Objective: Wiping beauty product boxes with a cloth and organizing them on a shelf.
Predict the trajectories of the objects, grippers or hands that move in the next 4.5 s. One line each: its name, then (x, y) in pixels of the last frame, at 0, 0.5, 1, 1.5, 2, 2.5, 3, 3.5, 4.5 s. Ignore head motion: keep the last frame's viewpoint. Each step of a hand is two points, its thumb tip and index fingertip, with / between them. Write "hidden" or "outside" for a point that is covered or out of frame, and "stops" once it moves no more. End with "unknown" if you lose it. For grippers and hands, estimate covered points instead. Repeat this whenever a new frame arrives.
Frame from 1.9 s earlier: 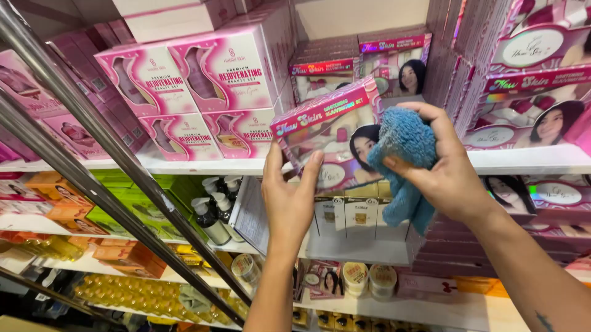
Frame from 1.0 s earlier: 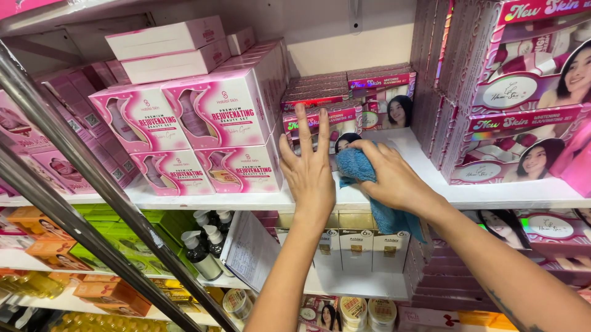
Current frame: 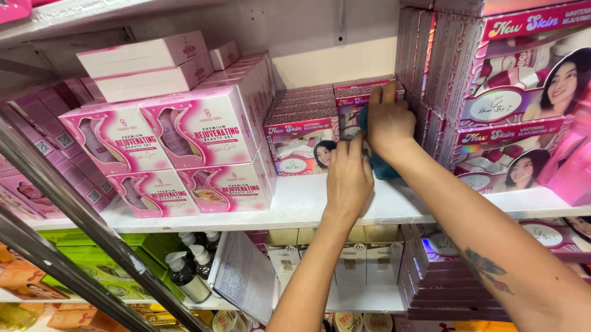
blue cloth: (377, 157) (394, 160) (439, 200) (451, 306) outside outside outside outside outside
pink New Skin box: (360, 111) (364, 110) (378, 150) outside outside outside outside outside outside
left hand: (364, 160)/(359, 133) (362, 157)/(349, 142) (331, 141)/(327, 129) (320, 298)/(355, 290) outside outside outside outside outside/(289, 331)
right hand: (374, 127)/(382, 86) (381, 134)/(386, 100) (407, 168)/(435, 149) (408, 309)/(376, 271) outside outside/(319, 320) outside/(346, 319) outside outside/(343, 304)

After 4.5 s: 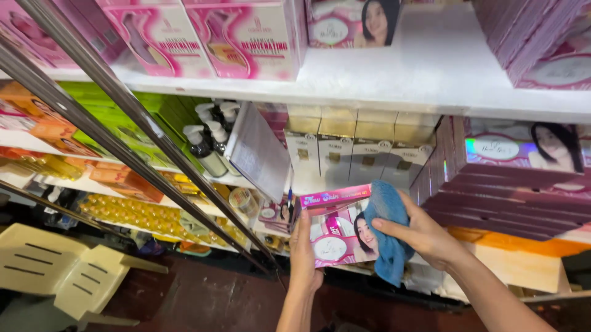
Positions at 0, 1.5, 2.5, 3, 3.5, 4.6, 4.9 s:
blue cloth: (389, 231) (413, 73) outside (464, 3) outside outside (533, 201)
pink New Skin box: (340, 227) (371, 4) (354, 21) stops
pink New Skin box: outside outside outside outside outside outside (499, 285)
left hand: (303, 213)/(320, 206) (367, 52)/outside outside outside outside (450, 50)/(455, 42) (344, 186)/(374, 196)
right hand: (377, 219)/(378, 190) (418, 79)/(426, 14) outside outside outside outside outside/(572, 140)

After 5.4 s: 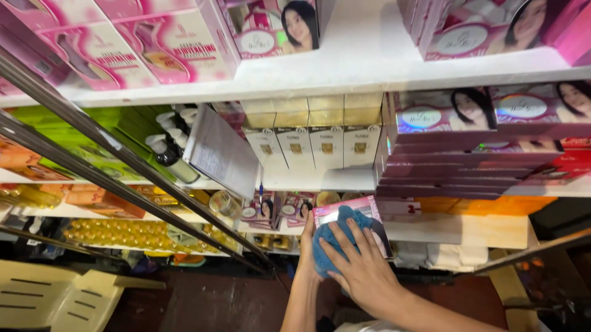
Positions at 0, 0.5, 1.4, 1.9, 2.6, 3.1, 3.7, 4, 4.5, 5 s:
blue cloth: (340, 238) (363, 227) (356, 239) (372, 241) (353, 231) (382, 199) (370, 7) (347, 12) (365, 34) (362, 31)
pink New Skin box: (353, 231) (338, 242) (322, 239) (339, 240) (347, 235) (331, 210) outside outside outside (297, 3)
left hand: (306, 211)/(341, 214) (312, 215)/(335, 218) (306, 218)/(321, 217) (319, 220)/(324, 219) (322, 208)/(322, 210) (293, 186)/(301, 179) (317, 42)/outside (328, 37)/outside (310, 46)/outside outside
right hand: (329, 276)/(322, 240) (360, 229)/(361, 200) (346, 220)/(342, 220) (361, 234)/(348, 237) (341, 258)/(333, 212) (369, 201)/(372, 162) (341, 29)/outside (332, 21)/outside (349, 41)/(382, 12) (360, 35)/outside

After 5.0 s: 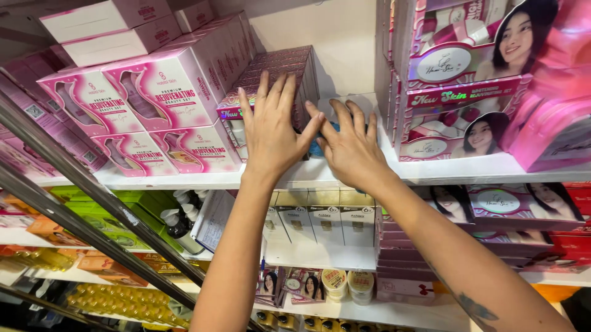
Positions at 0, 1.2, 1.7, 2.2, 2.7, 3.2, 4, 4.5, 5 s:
blue cloth: (321, 140) (327, 132) (333, 128) (344, 166) (513, 319) (555, 262) outside outside outside
pink New Skin box: (259, 131) (268, 133) (276, 129) (264, 133) stops
pink New Skin box: (519, 201) (519, 201) (519, 201) (519, 201) (519, 201) (519, 201) (511, 212) (484, 321) outside
left hand: (321, 114)/(289, 72) (311, 127)/(312, 61) (334, 146)/(254, 109) (329, 146)/(250, 112) (370, 221)/(339, 193) (477, 247)/(500, 230) (509, 280)/(500, 253) (444, 289)/(486, 297) (379, 315)/(412, 328)
right hand: (321, 142)/(311, 105) (324, 122)/(336, 80) (329, 134)/(336, 118) (343, 179)/(356, 154) (552, 280)/(531, 251) (545, 250)/(560, 210) outside outside outside

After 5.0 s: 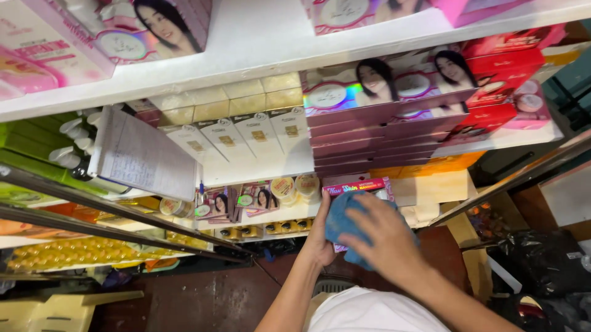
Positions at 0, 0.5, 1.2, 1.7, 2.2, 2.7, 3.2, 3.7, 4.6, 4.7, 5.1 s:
blue cloth: (353, 226) (310, 198) (334, 208) (365, 238) (312, 205) (315, 201) (236, 106) (167, 23) (209, 36) (213, 37) (282, 98)
pink New Skin box: (358, 212) (301, 216) (308, 218) (322, 213) (310, 216) (280, 207) (147, 93) (92, 9) (104, 11) (117, 75) (117, 75)
left hand: (323, 192)/(355, 197) (271, 193)/(303, 195) (275, 197)/(297, 200) (291, 195)/(309, 198) (269, 188)/(303, 192) (248, 185)/(268, 186) (83, 112)/(10, 81) (155, 23)/outside (172, 34)/outside (179, 40)/outside (256, 102)/(211, 59)
right hand: (346, 240)/(352, 212) (298, 196)/(303, 170) (321, 185)/(322, 187) (359, 203)/(337, 204) (288, 227)/(288, 195) (300, 189)/(308, 163) (218, 113)/(226, 66) (164, 28)/outside (211, 68)/(215, 10) (233, 77)/(216, 17) (318, 132)/(276, 76)

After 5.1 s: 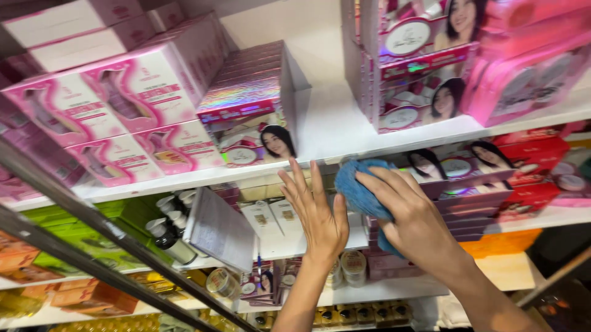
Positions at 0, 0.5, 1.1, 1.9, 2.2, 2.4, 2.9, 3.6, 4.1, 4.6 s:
blue cloth: (365, 189) (455, 248) (445, 276) (393, 291) (331, 294) (345, 294) (338, 297) (383, 311) (393, 322) (348, 294)
pink New Skin box: (416, 166) (416, 166) (392, 200) (316, 276) (327, 289) (338, 311) (325, 298) (350, 318) (327, 297) (336, 302)
left hand: (341, 191)/(312, 162) (370, 199)/(352, 183) (364, 239)/(354, 219) (278, 288)/(296, 277) (295, 294)/(313, 288) (306, 302)/(327, 295) (298, 298)/(311, 293) (322, 312)/(334, 307) (304, 298)/(312, 296) (311, 298)/(326, 299)
right hand: (393, 215)/(362, 174) (439, 242)/(460, 181) (437, 275)/(455, 210) (384, 296)/(368, 269) (322, 318)/(318, 278) (311, 310)/(306, 281) (333, 317)/(332, 285) (376, 282)/(359, 288) (391, 296)/(377, 296) (322, 297)/(318, 267)

